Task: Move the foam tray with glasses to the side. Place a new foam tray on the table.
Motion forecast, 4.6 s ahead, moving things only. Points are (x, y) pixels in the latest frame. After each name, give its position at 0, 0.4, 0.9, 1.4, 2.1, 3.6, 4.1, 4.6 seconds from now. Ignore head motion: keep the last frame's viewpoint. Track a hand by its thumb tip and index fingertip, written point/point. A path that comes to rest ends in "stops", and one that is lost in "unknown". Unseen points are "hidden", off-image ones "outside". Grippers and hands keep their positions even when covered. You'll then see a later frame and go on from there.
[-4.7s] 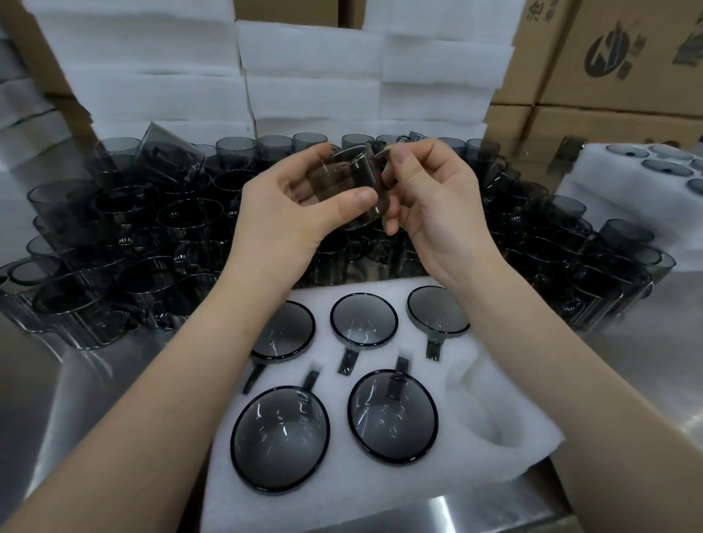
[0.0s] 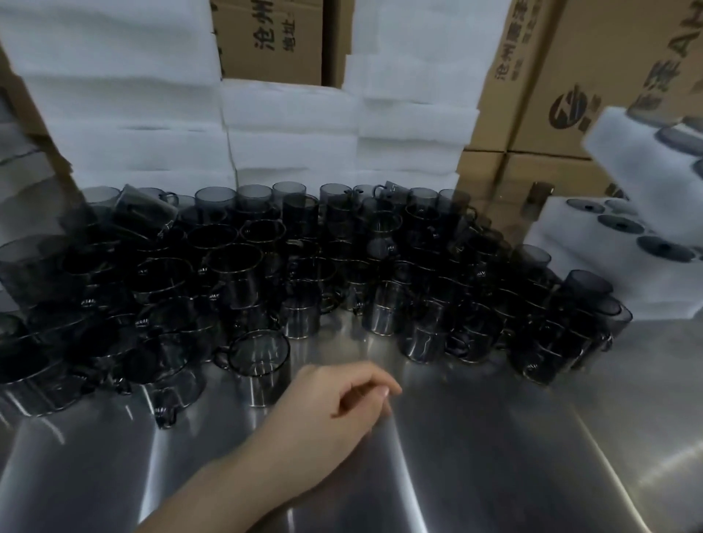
white six-slot foam tray: (290, 107) (290, 107) (290, 107) (290, 107) (278, 82) hidden hidden (342, 467)
smoked glass mug: (260, 367) (260, 367) (260, 367) (260, 367) (260, 367) (260, 367) (260, 367) (216, 350)

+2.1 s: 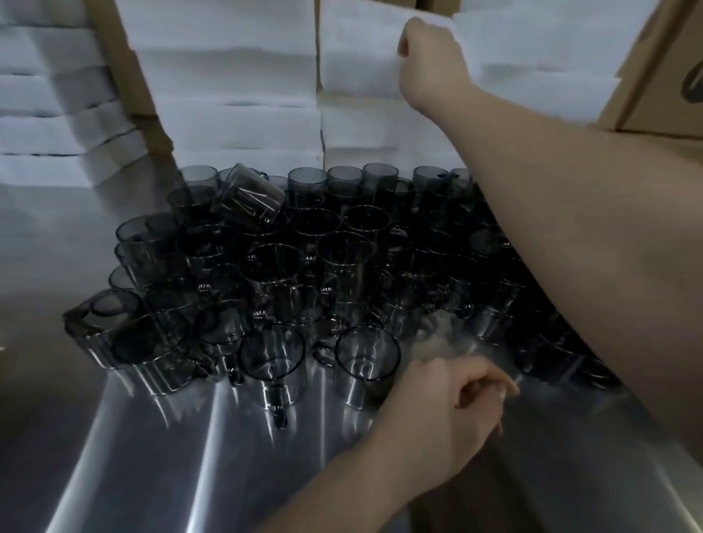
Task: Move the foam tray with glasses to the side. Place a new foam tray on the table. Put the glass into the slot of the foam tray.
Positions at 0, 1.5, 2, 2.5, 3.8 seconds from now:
white six-slot foam tray: (379, 49) hidden hidden (489, 516) (457, 467)
smoked glass mug: (366, 365) (366, 365) (366, 365) (333, 351) (446, 275)

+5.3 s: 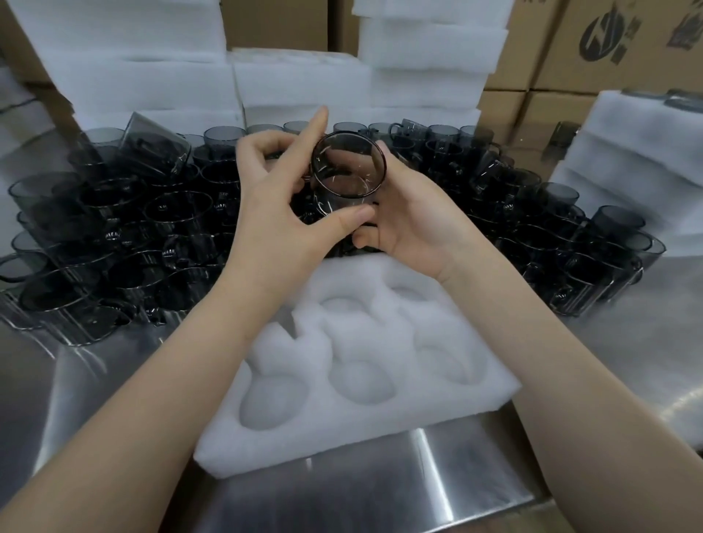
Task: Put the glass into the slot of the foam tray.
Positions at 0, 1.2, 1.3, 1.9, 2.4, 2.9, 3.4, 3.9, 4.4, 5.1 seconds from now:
smoked glass mug: (347, 176) (326, 197) (327, 197) (335, 184) (325, 201) (322, 187) (327, 177) (340, 198) (336, 182) (343, 193)
left hand: (365, 209)/(319, 110) (347, 233)/(339, 146) (341, 227)/(333, 145) (322, 185)/(343, 160) (361, 220)/(332, 151) (361, 215)/(311, 152) (358, 202)/(310, 152) (354, 236)/(351, 153) (350, 227)/(333, 152) (357, 227)/(337, 152)
right hand: (369, 146)/(325, 159) (373, 149)/(367, 190) (376, 153)/(362, 183) (380, 154)/(364, 169) (360, 184)/(360, 175) (356, 161)/(350, 133) (354, 160)/(324, 153) (345, 163)/(359, 182) (340, 183)/(331, 159) (321, 196)/(325, 176)

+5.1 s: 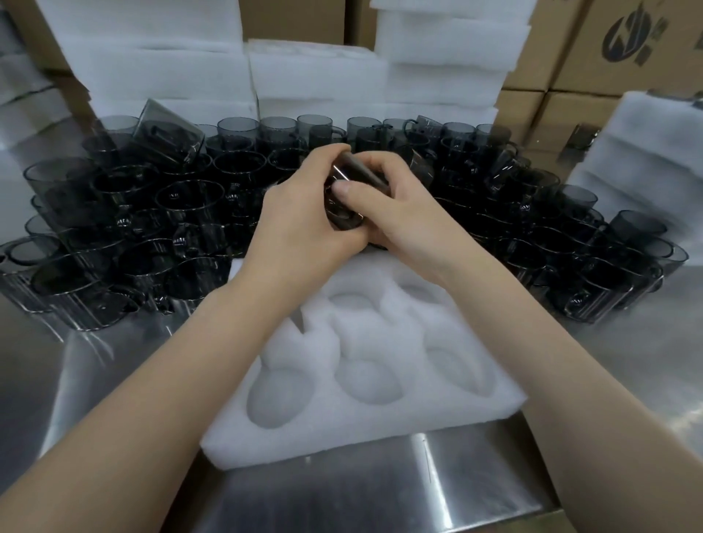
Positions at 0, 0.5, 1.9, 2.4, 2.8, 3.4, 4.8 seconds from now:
smoked glass mug: (355, 189) (373, 192) (360, 192) (348, 184) (323, 229) (257, 265) (275, 289)
left hand: (369, 222)/(352, 145) (369, 221)/(373, 129) (380, 220)/(351, 115) (345, 228)/(358, 122) (296, 247)/(343, 180) (250, 191)/(283, 187) (247, 233)/(293, 209)
right hand: (335, 189)/(339, 169) (375, 139)/(337, 155) (360, 148)/(340, 166) (366, 160)/(351, 137) (338, 226)/(314, 216) (242, 285)/(260, 224) (266, 325)/(255, 263)

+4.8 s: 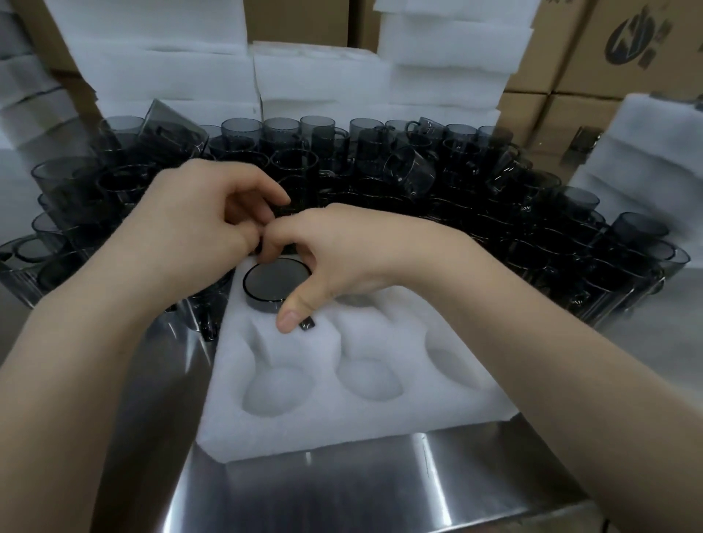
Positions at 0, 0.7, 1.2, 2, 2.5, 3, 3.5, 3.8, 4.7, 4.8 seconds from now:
smoked glass mug: (411, 173) (411, 173) (416, 169) (335, 202) (332, 178) (347, 211) (327, 164) (338, 191) (327, 174) (329, 180)
left hand: (249, 232)/(295, 208) (328, 194)/(363, 196) (351, 236)/(377, 231) (369, 234)/(350, 150) (364, 203)/(347, 149) (383, 239)/(370, 181) (367, 189)/(318, 144) (363, 218)/(342, 138) (346, 193)/(333, 126) (351, 199)/(343, 141)
right hand: (267, 322)/(257, 262) (397, 131)/(391, 157) (400, 166)/(417, 166) (333, 186)/(350, 189) (365, 168)/(336, 154) (342, 165)/(370, 189) (361, 152)/(320, 168) (355, 172)/(336, 157) (363, 175)/(335, 156) (364, 178)/(341, 168)

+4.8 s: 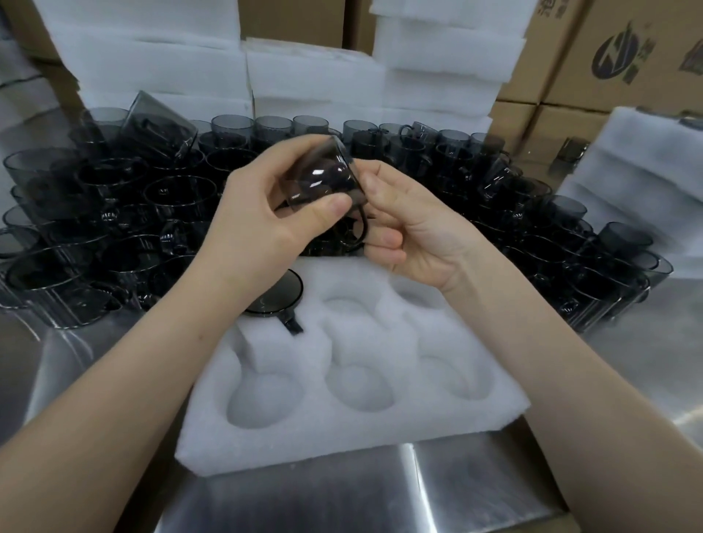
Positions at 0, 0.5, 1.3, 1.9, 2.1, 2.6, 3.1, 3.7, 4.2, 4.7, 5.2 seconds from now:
smoked glass mug: (323, 180) (332, 190) (303, 173) (316, 181) (326, 183) (343, 182) (347, 192) (351, 187) (348, 194) (368, 196) (347, 211)
left hand: (346, 200)/(338, 141) (356, 220)/(346, 139) (327, 157)/(305, 126) (332, 166)/(321, 148) (355, 204)/(329, 143) (340, 204)/(322, 128) (374, 230)/(347, 134) (365, 242)/(354, 141) (368, 236)/(347, 141) (365, 249)/(380, 135) (378, 240)/(350, 132)
right hand: (359, 180)/(335, 169) (364, 160)/(353, 175) (363, 149)/(354, 186) (380, 133)/(366, 183) (366, 136)/(396, 207) (353, 151)/(320, 151) (362, 148)/(327, 163) (362, 145)/(325, 164) (366, 142)/(323, 169) (362, 138)/(302, 182) (345, 161)/(344, 185)

